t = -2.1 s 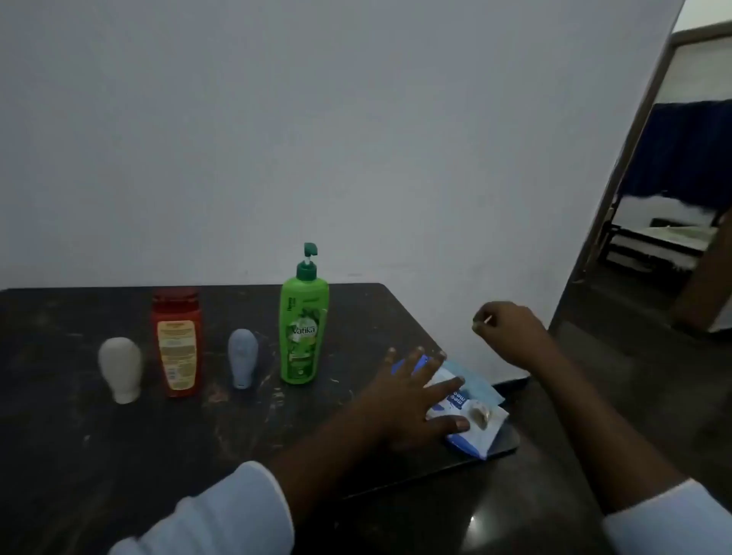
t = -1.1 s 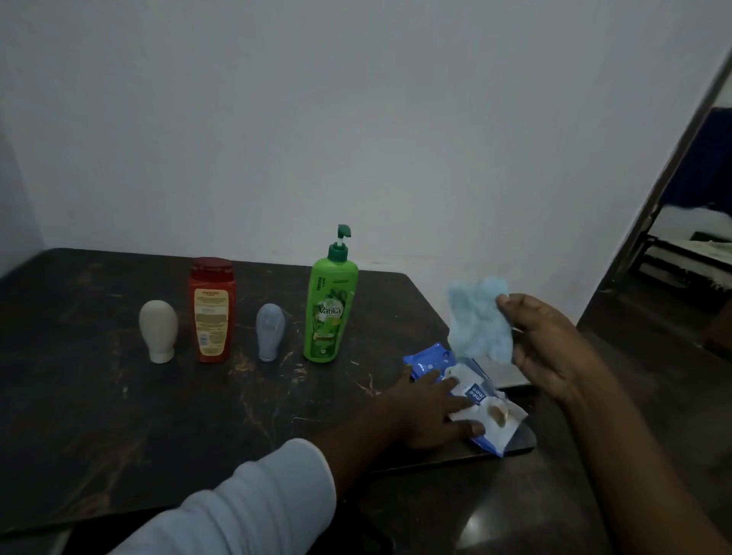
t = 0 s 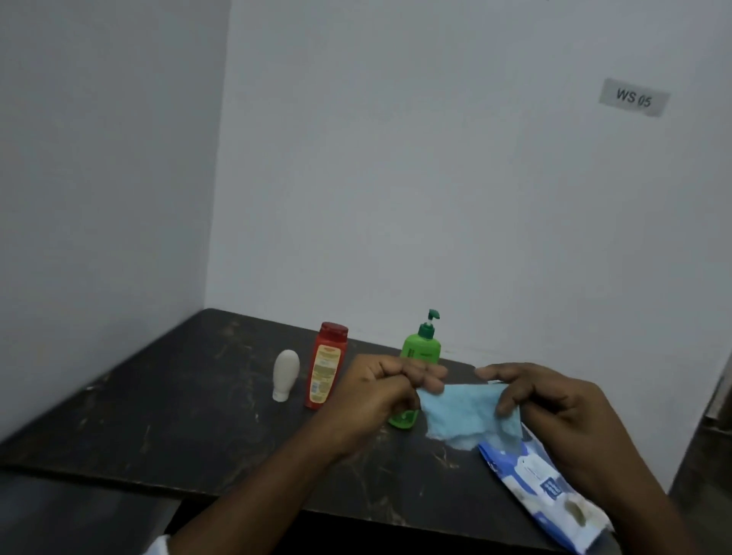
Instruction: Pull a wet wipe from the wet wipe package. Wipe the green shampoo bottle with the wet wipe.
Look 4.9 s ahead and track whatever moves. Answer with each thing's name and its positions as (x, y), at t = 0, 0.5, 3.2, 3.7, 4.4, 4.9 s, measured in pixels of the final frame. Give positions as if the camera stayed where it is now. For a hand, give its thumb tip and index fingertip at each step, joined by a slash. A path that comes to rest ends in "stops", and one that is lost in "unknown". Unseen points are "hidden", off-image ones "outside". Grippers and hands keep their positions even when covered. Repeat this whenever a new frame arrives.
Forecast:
light blue wet wipe: (469, 414) (436, 387) hidden (372, 385) (384, 352) (381, 362)
green pump shampoo bottle: (416, 372) (416, 372) hidden hidden (392, 413) (394, 414)
left hand: (416, 388)/(437, 388) (422, 369)/(428, 347) unknown
right hand: (515, 407)/(500, 419) (437, 360)/(425, 362) unknown

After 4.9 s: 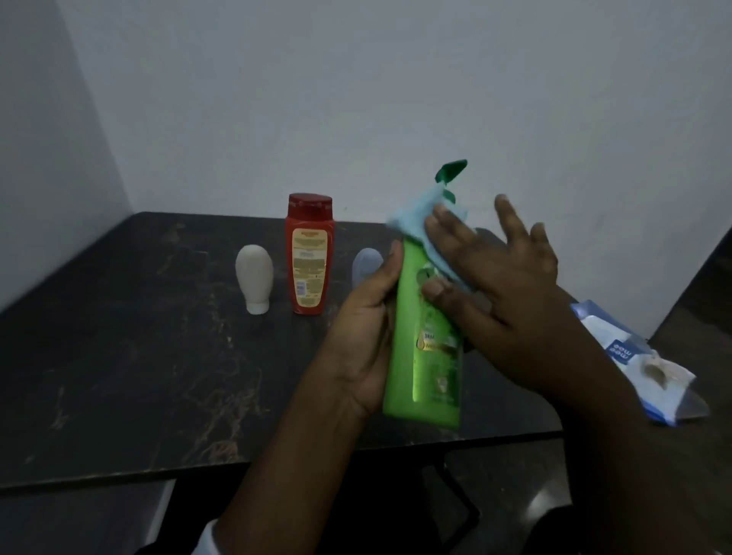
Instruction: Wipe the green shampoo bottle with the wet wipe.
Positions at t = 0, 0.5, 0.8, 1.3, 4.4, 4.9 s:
light blue wet wipe: (426, 227) (392, 330) (437, 209) (423, 216) (388, 309) (401, 286)
green pump shampoo bottle: (429, 311) (412, 293) (426, 304) (418, 319) (419, 302) (419, 301)
left hand: (409, 257)/(450, 262) (380, 244)/(437, 263) (403, 250)/(449, 256) (403, 244)/(439, 251) (387, 249)/(432, 258) (394, 251)/(428, 255)
right hand: (433, 279)/(429, 214) (424, 339)/(391, 320) (448, 260)/(446, 204) (429, 279)/(423, 209) (426, 339)/(386, 304) (430, 302)/(396, 267)

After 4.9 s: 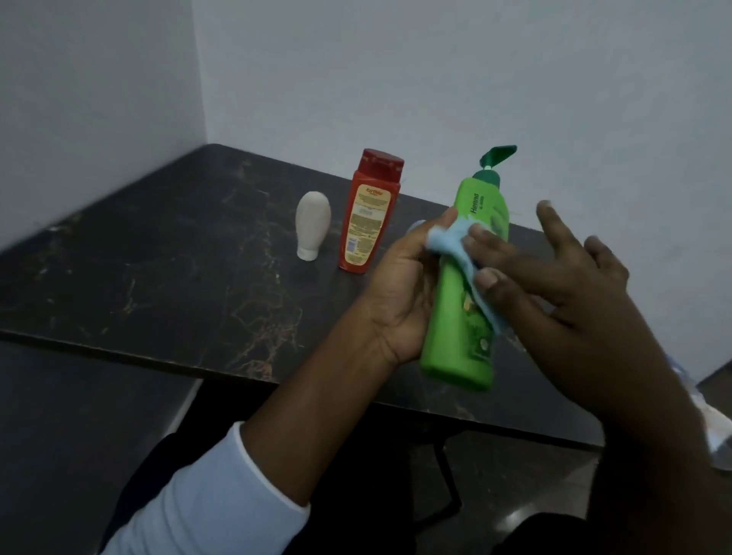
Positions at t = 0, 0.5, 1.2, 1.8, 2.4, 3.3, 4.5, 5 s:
light blue wet wipe: (462, 254) (496, 242) (468, 279) (500, 227) (514, 212) (499, 252) (498, 246) (449, 294)
green pump shampoo bottle: (469, 278) (482, 290) (477, 281) (492, 295) (466, 279) (454, 269) (471, 295) (455, 278)
left hand: (458, 222)/(488, 236) (464, 230)/(514, 236) (461, 222)/(501, 240) (474, 234)/(522, 239) (442, 208)/(520, 245) (427, 209)/(496, 233) (450, 231)/(511, 244) (435, 224)/(492, 243)
right hand: (489, 274)/(460, 235) (540, 246)/(499, 210) (511, 271)/(469, 259) (531, 246)/(498, 212) (534, 253)/(522, 221) (517, 270)/(496, 247) (517, 265)/(501, 251) (478, 307)/(453, 301)

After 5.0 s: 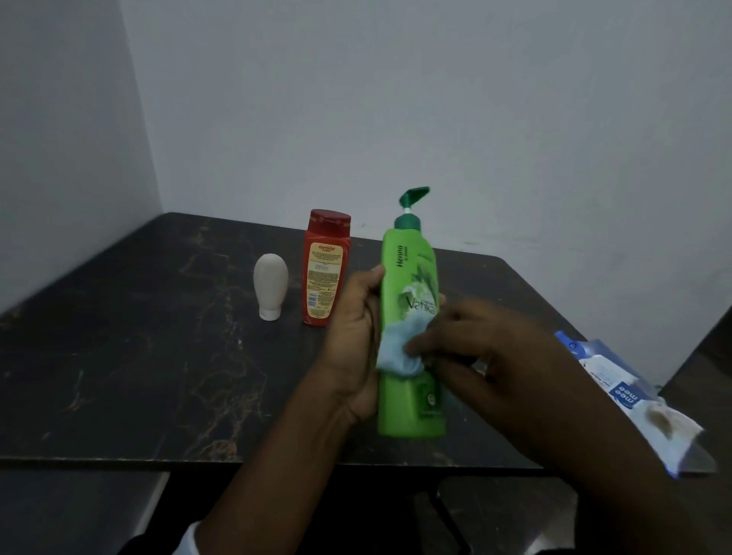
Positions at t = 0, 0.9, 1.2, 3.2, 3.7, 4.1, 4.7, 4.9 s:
light blue wet wipe: (403, 346) (475, 260) (467, 274) (526, 278) (489, 262) (485, 268) (472, 276) (469, 273)
green pump shampoo bottle: (409, 325) (446, 354) (441, 353) (449, 361) (460, 320) (452, 316) (427, 319) (419, 321)
left hand: (384, 275)/(437, 288) (434, 288)/(487, 306) (435, 291)/(485, 311) (452, 300)/(476, 306) (494, 341)/(448, 283) (490, 343)/(438, 270) (452, 343)/(407, 250) (415, 346)/(415, 293)
right hand: (431, 355)/(407, 351) (504, 284)/(488, 265) (494, 288)/(476, 274) (520, 274)/(507, 272) (526, 274)/(505, 265) (513, 275)/(495, 266) (494, 279)/(484, 271) (488, 277)/(481, 270)

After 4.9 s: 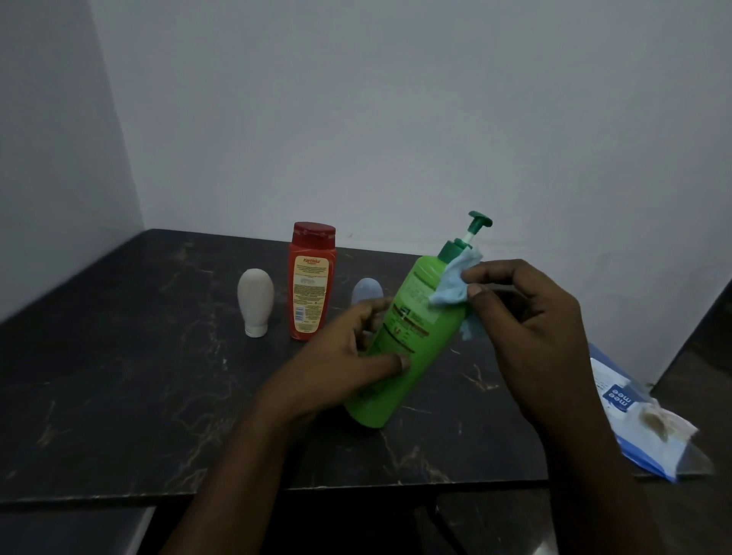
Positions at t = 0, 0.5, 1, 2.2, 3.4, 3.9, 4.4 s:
light blue wet wipe: (456, 283) (472, 290) (514, 264) (427, 281) (370, 368) (460, 254) (495, 267)
green pump shampoo bottle: (407, 334) (412, 338) (446, 347) (414, 350) (386, 314) (424, 345) (424, 345)
left hand: (404, 361)/(403, 305) (414, 372)/(415, 323) (464, 368)/(457, 319) (405, 309)/(445, 324) (368, 279)/(421, 299) (417, 297)/(459, 325) (401, 292)/(471, 326)
right hand: (476, 286)/(468, 280) (490, 282)/(478, 283) (533, 264)/(519, 257) (446, 310)/(431, 282) (386, 396)/(365, 390) (476, 283)/(469, 253) (500, 267)/(496, 251)

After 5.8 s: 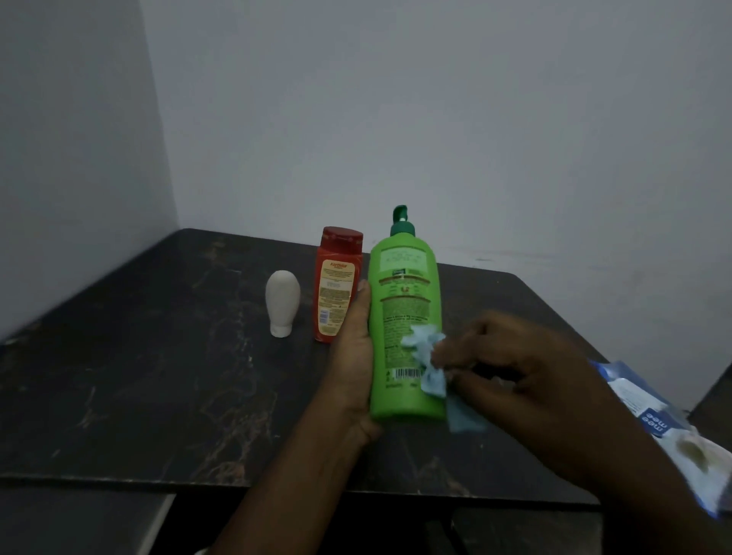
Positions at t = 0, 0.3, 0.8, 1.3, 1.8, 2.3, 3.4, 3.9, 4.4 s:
light blue wet wipe: (435, 366) (434, 368) (426, 398) (417, 397) (437, 363) (456, 401) (422, 403) (491, 300) (513, 274)
green pump shampoo bottle: (405, 320) (409, 322) (416, 327) (407, 324) (409, 323) (403, 321) (394, 312) (447, 352) (466, 368)
left hand: (375, 284)/(433, 305) (377, 281)/(438, 303) (388, 281)/(443, 305) (384, 282)/(431, 302) (383, 277)/(438, 301) (374, 270)/(431, 295) (359, 269)/(424, 288) (435, 293)/(487, 331) (469, 312)/(504, 328)
right hand: (451, 369)/(430, 359) (458, 372)/(429, 362) (452, 403)/(427, 401) (438, 407)/(415, 403) (456, 374)/(434, 369) (474, 412)/(458, 411) (441, 404)/(418, 395) (509, 307)/(494, 291) (530, 293)/(523, 263)

